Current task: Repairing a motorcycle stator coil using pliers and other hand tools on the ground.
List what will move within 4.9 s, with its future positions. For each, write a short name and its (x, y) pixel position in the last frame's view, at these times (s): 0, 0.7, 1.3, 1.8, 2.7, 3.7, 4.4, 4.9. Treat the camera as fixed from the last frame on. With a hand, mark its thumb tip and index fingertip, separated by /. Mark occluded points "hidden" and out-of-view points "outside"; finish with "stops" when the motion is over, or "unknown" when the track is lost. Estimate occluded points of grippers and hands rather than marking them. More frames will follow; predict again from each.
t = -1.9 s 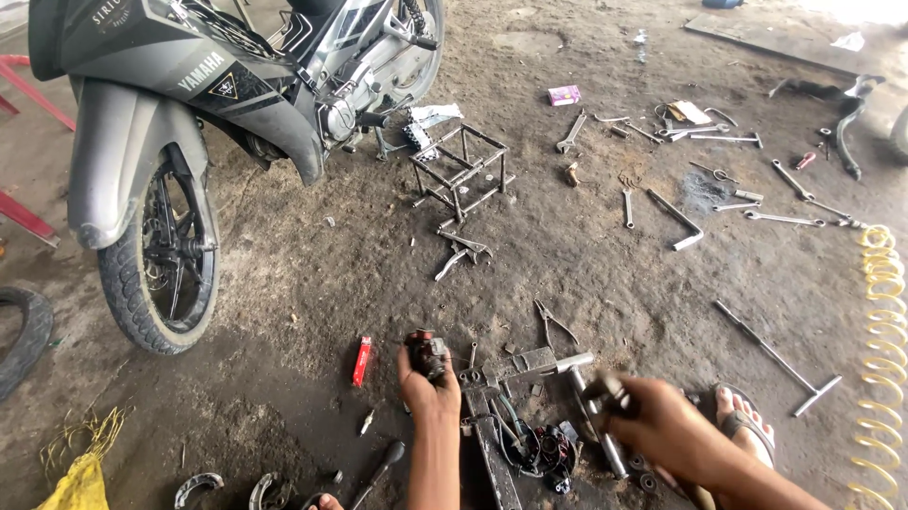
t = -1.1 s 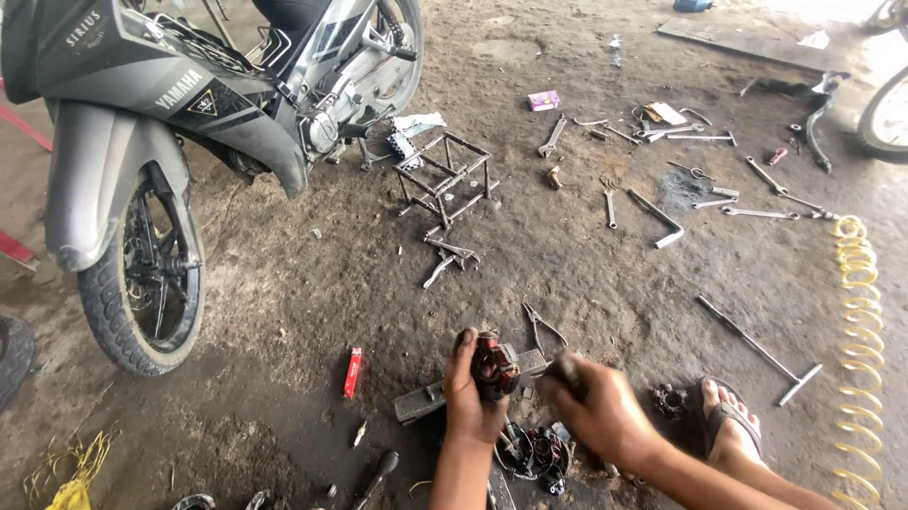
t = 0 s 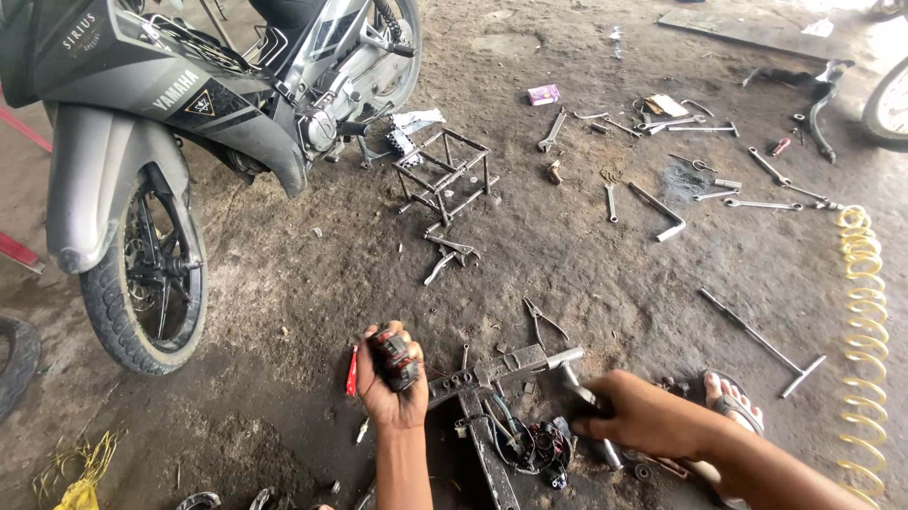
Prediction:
stator coil with copper windings: (394, 360) (547, 476) stops
red-handled pliers: (624, 429) (571, 401) (634, 395) (639, 391) (602, 449) (587, 418) (581, 413) (615, 396)
left hand: (360, 342)/(372, 335) (518, 395)/(526, 387) (532, 370)/(535, 369) (446, 467)/(438, 447) (513, 382)/(520, 385) (540, 387)/(546, 390) (542, 388)/(552, 395) (544, 393)/(554, 398)
right hand: (575, 426)/(578, 423) (552, 411)/(553, 404) (582, 360)/(590, 368) (596, 353)/(601, 365) (565, 445)/(574, 426) (559, 406)/(567, 400) (569, 414)/(571, 401) (586, 388)/(584, 381)

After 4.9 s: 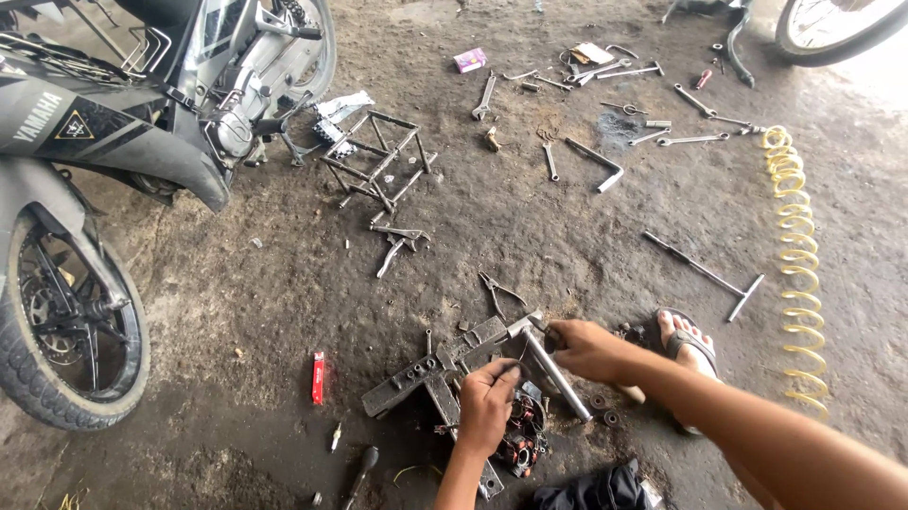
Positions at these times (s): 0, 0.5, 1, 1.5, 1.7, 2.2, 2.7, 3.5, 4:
red-handled pliers: (585, 357) (558, 383) (583, 354) (542, 407) (534, 406) (527, 418) (529, 412) stops
left hand: (514, 368)/(525, 370) (513, 370)/(523, 374) (513, 373)/(524, 374) (501, 372)/(510, 372) (496, 372)/(500, 369) (473, 359)/(479, 352) (493, 367)/(487, 357) (481, 357)/(469, 369) (468, 350)/(461, 364)
right hand: (556, 355)/(553, 348) (551, 389)/(546, 371) (561, 356)/(549, 344) (515, 392)/(511, 386) (500, 387)/(496, 380) (493, 404)/(495, 405) (499, 396)/(503, 401) stops

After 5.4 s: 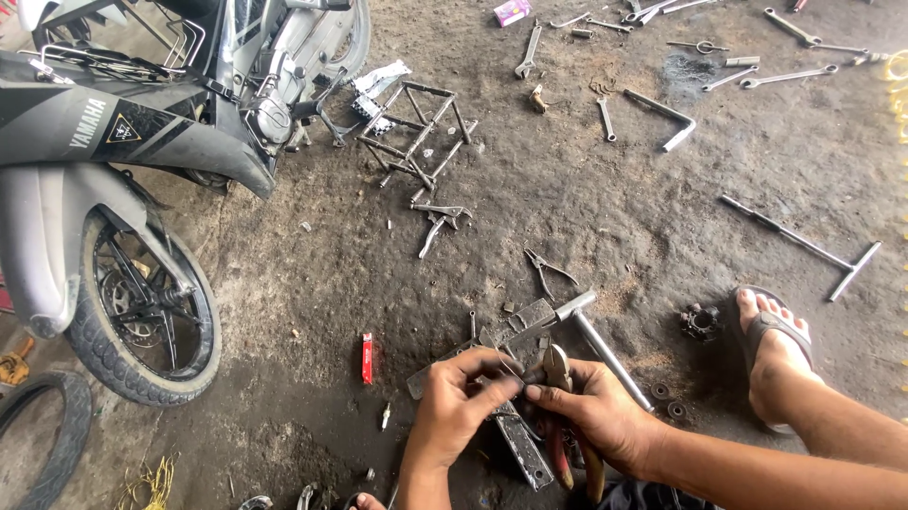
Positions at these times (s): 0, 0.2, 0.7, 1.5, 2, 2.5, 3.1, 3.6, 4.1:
red-handled pliers: (565, 408) (563, 405) (581, 415) (564, 384) (562, 373) (563, 372) (561, 379) (565, 383) (581, 347)
left hand: (504, 370)/(514, 366) (524, 376)/(524, 368) (501, 358)/(508, 348) (508, 371)/(508, 358) (506, 362)/(503, 350) (504, 361)/(504, 350) (503, 364)/(501, 352) (506, 366)/(503, 356) (503, 369)/(500, 365)
right hand: (531, 391)/(531, 399) (531, 383)/(527, 388) (559, 420)/(569, 395) (553, 386)/(539, 349) (556, 384)/(544, 343) (561, 383)/(543, 338) (556, 395)/(559, 366) (543, 398)/(563, 377) (550, 364)/(551, 335)

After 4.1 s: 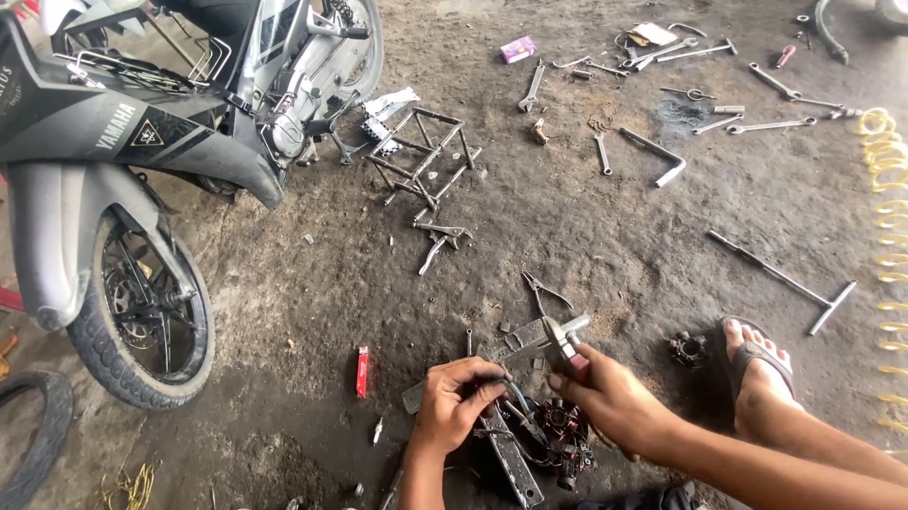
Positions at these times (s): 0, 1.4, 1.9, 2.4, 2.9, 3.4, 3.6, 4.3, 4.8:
stator coil with copper windings: (562, 421) (562, 421) (562, 421) (562, 421) (562, 421) (562, 421) (558, 419) (471, 469) (471, 433)
red-handled pliers: (582, 368) (570, 395) (569, 402) (569, 406) (591, 402) (636, 451) (613, 470) (598, 507) hidden
left hand: (506, 386)/(503, 381) (519, 411)/(521, 403) (521, 416)/(514, 407) (517, 420)/(513, 410) (507, 377)/(504, 352) (551, 430)/(552, 436) (543, 410)/(548, 421) (410, 264)/(423, 261) (374, 351)/(394, 333)
right hand: (552, 383)/(553, 356) (541, 396)/(537, 401) (535, 407)/(535, 407) (533, 412)/(534, 416) (557, 405)/(576, 399) (616, 444)/(630, 432) (602, 446)/(612, 414) (486, 355)/(476, 345) (486, 383)/(470, 360)

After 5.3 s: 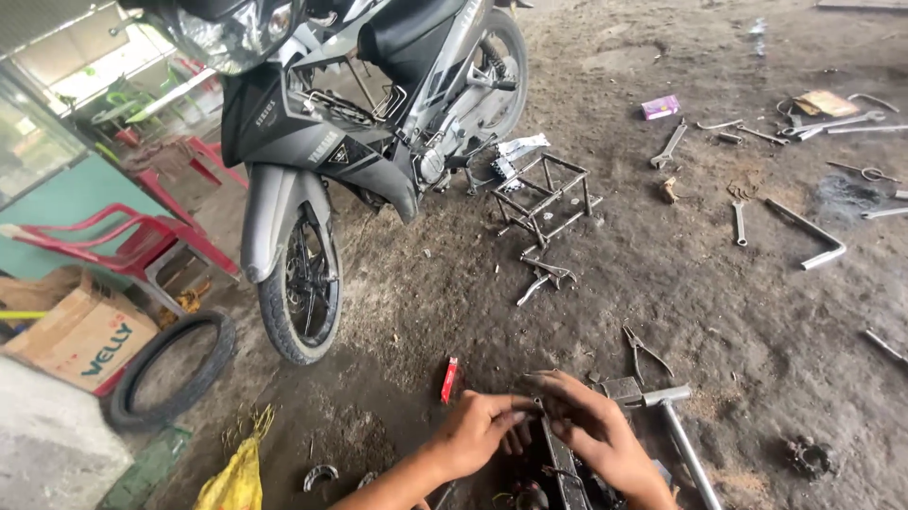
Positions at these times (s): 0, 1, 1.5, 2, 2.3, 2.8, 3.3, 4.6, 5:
stator coil with copper windings: (536, 489) (561, 493) stops
left hand: (525, 419)/(540, 414) (529, 411)/(535, 399) (534, 409)/(548, 386) (565, 423)/(559, 406) (555, 412)/(552, 406) (523, 380)/(524, 372) (542, 390)/(539, 383) (528, 369)/(534, 370) (526, 369)/(527, 384)
right hand: (553, 431)/(535, 381) (535, 431)/(523, 411) (522, 442)/(520, 440) (540, 411)/(540, 403) (540, 409)/(550, 408) (545, 421)/(552, 431) (544, 413)/(534, 408) (550, 409)/(544, 401) (544, 403)/(540, 394)

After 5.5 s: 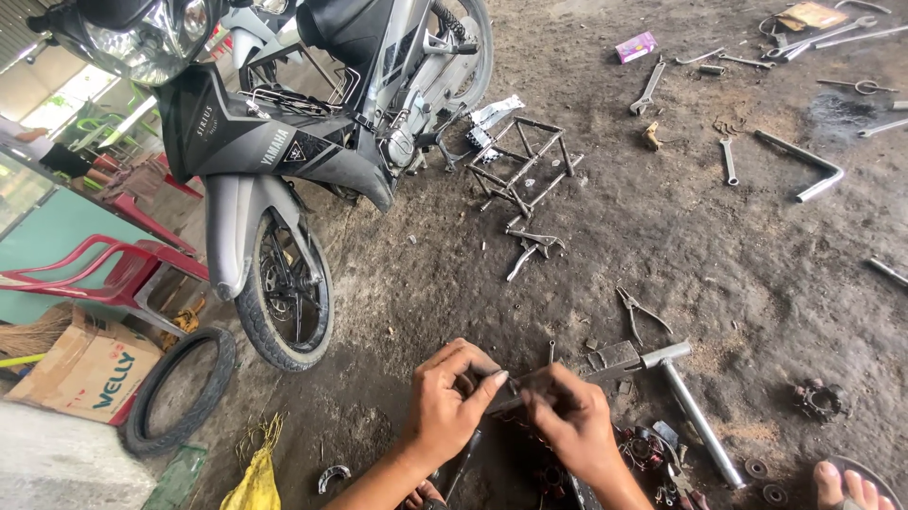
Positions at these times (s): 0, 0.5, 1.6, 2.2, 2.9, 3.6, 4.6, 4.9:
left hand: (505, 378)/(496, 376) (504, 375)/(500, 377) (495, 378)/(496, 379) (502, 378)/(492, 380) (510, 381)/(501, 383) (514, 395)/(514, 390) (470, 362)/(476, 356) (470, 360)/(478, 360)
right hand: (529, 396)/(532, 392) (514, 406)/(516, 400) (514, 398)/(516, 396) (525, 405)/(529, 408) (530, 397)/(537, 394) (536, 395)/(532, 388) (523, 398)/(519, 383) (665, 473)/(690, 450)

